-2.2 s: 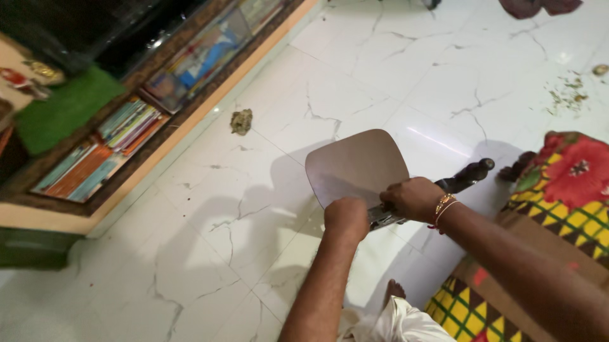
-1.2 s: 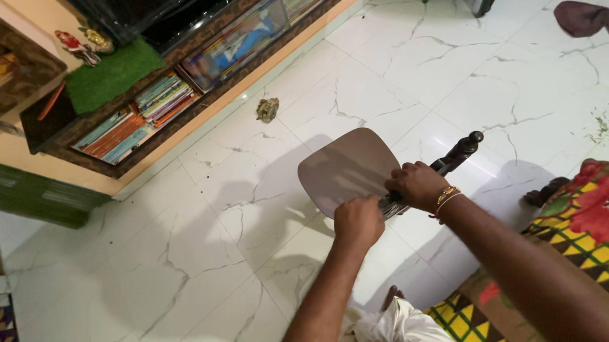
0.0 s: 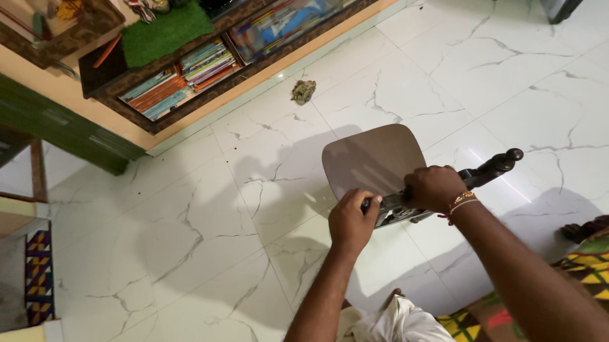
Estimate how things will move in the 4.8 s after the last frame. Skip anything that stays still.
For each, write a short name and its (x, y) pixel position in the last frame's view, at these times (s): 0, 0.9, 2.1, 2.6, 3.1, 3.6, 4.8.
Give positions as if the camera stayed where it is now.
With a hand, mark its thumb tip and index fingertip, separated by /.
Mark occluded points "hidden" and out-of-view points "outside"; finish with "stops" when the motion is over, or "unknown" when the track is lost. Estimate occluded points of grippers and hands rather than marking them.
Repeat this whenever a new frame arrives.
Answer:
dark wooden chair with brown seat: (381, 178) (378, 176) (378, 164) (368, 167) (364, 164) (361, 164) (346, 158)
left hand: (377, 197)/(370, 200) (414, 216)/(419, 183) (423, 173)/(422, 171) (419, 183)/(419, 172) (358, 207)/(354, 200) (337, 185)/(338, 176) (385, 183)/(385, 171)
right hand: (405, 202)/(414, 192) (450, 195)/(457, 175) (445, 142)/(450, 153) (448, 135)/(448, 136) (395, 197)/(383, 185) (376, 191)/(373, 182) (419, 150)/(431, 142)

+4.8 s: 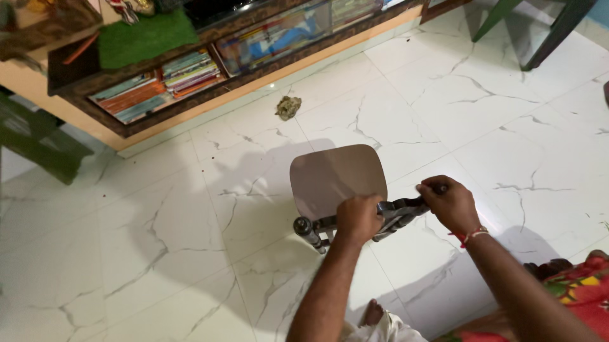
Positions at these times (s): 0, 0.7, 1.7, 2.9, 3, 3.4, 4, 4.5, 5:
dark wooden chair with brown seat: (344, 188) (326, 197) (329, 184) (335, 172) (334, 170) (336, 170) (334, 178) (336, 175) (317, 178)
left hand: (381, 217)/(382, 206) (376, 207)/(373, 201) (324, 198)/(322, 207) (314, 186)/(316, 187) (313, 188)/(315, 192) (323, 200)/(314, 199) (384, 208)/(394, 197) (377, 203)/(378, 197) (367, 186)/(368, 180)
right hand: (417, 189)/(428, 181) (406, 165)/(410, 167) (358, 214)/(356, 205) (349, 200)/(351, 181) (354, 200)/(354, 169) (399, 209)/(401, 194) (400, 182)/(400, 187) (397, 174)/(399, 184) (379, 157)/(384, 166)

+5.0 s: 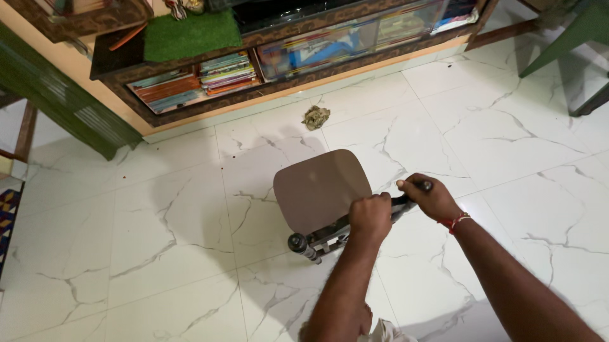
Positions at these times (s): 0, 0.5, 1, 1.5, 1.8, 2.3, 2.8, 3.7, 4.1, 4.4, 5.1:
dark wooden chair with brown seat: (331, 198) (327, 198) (320, 196) (334, 181) (334, 173) (331, 172) (324, 174) (331, 180) (335, 178) (321, 166) (311, 166)
left hand: (383, 212)/(384, 206) (354, 232)/(351, 209) (305, 218)/(304, 219) (314, 188)/(308, 194) (300, 182)/(297, 182) (311, 202)/(312, 198) (326, 207)/(317, 204) (342, 216)/(323, 211) (338, 210)/(342, 195) (327, 199)/(323, 190) (322, 201)/(314, 192)
right hand: (398, 184)/(403, 193) (395, 184)/(398, 180) (339, 230)/(336, 220) (346, 209)/(343, 195) (329, 203)/(327, 189) (345, 201)/(352, 176) (341, 210)/(353, 186) (295, 188)/(305, 147) (295, 178)/(306, 133) (301, 199)/(307, 151) (369, 160)/(372, 158)

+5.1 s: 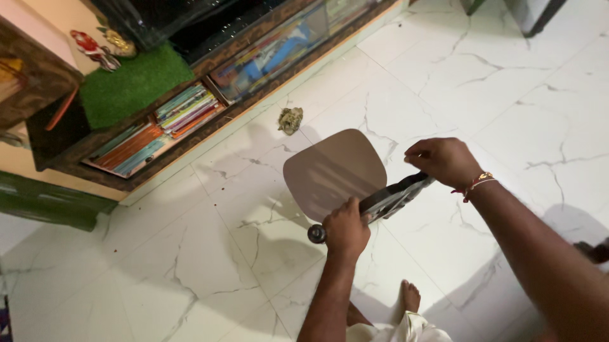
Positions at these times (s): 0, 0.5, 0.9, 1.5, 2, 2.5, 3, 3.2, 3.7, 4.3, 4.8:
dark wooden chair with brown seat: (344, 184) (346, 183) (346, 180) (353, 183) (354, 187) (355, 179) (351, 162) (346, 161) (342, 159) (335, 164) (317, 171)
left hand: (368, 217)/(356, 210) (369, 209)/(360, 204) (378, 200)/(367, 183) (368, 205)/(363, 196) (340, 204)/(342, 204) (335, 183)/(336, 194) (323, 184)/(322, 180) (324, 183)/(327, 186) (329, 195)/(333, 190) (378, 190)/(370, 183) (362, 190)/(352, 185)
right hand: (409, 160)/(409, 155) (423, 185)/(432, 169) (428, 176)/(426, 166) (422, 189)/(434, 171) (373, 220)/(367, 209) (373, 204)/(371, 195) (356, 194)/(355, 186) (354, 190)/(353, 175) (437, 156)/(452, 151) (418, 153)/(410, 154) (390, 149)/(384, 149)

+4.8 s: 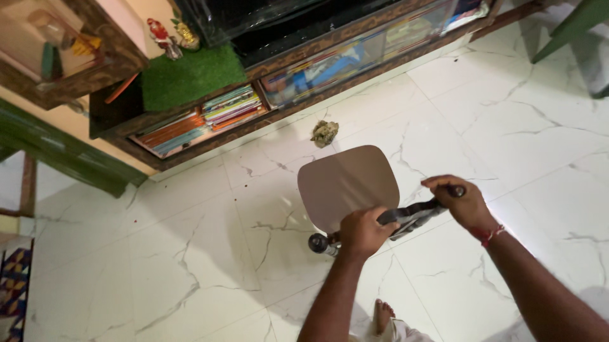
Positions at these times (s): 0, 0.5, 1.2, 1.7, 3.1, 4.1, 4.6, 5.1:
dark wooden chair with brown seat: (355, 195) (347, 196) (354, 200) (361, 190) (357, 166) (329, 159) (335, 155) (344, 150)
left hand: (399, 225)/(388, 217) (400, 214)/(389, 208) (378, 234)/(365, 218) (361, 203)/(359, 213) (332, 197)/(332, 193) (333, 187)/(334, 192) (338, 179)/(340, 179) (327, 166)/(330, 162)
right hand: (435, 189)/(428, 187) (428, 170)/(428, 165) (387, 238)/(374, 221) (394, 222)/(386, 210) (425, 209)/(439, 199) (407, 133)/(411, 129) (413, 124)/(419, 119) (351, 188)/(343, 177)

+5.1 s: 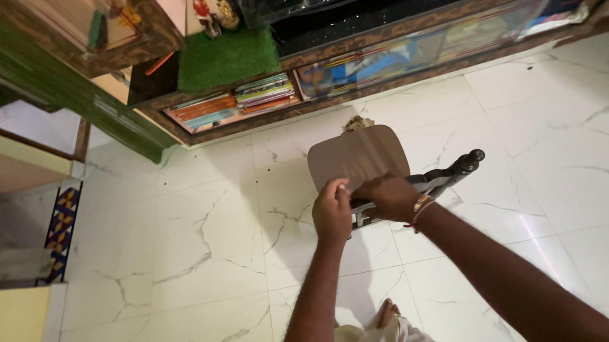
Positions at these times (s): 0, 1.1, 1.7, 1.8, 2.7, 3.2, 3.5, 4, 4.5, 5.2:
dark wooden chair with brown seat: (364, 171) (373, 160) (366, 148) (366, 146) (370, 135) (366, 131) (368, 130) (363, 126) (365, 126) (384, 123)
left hand: (342, 187)/(346, 182) (347, 166)/(344, 169) (340, 168)/(344, 163) (339, 166)/(344, 165) (343, 139)/(342, 141) (350, 148)/(350, 148) (356, 144)/(357, 144) (332, 110)/(340, 120) (330, 118)/(336, 116) (365, 150)/(369, 140)
right hand: (365, 212)/(358, 199) (376, 194)/(383, 183) (364, 181)/(375, 174) (363, 180)/(374, 173) (360, 165)/(370, 158) (368, 163)/(374, 150) (382, 167)/(389, 157) (370, 157)/(378, 149) (370, 154)/(379, 143) (440, 165)/(452, 164)

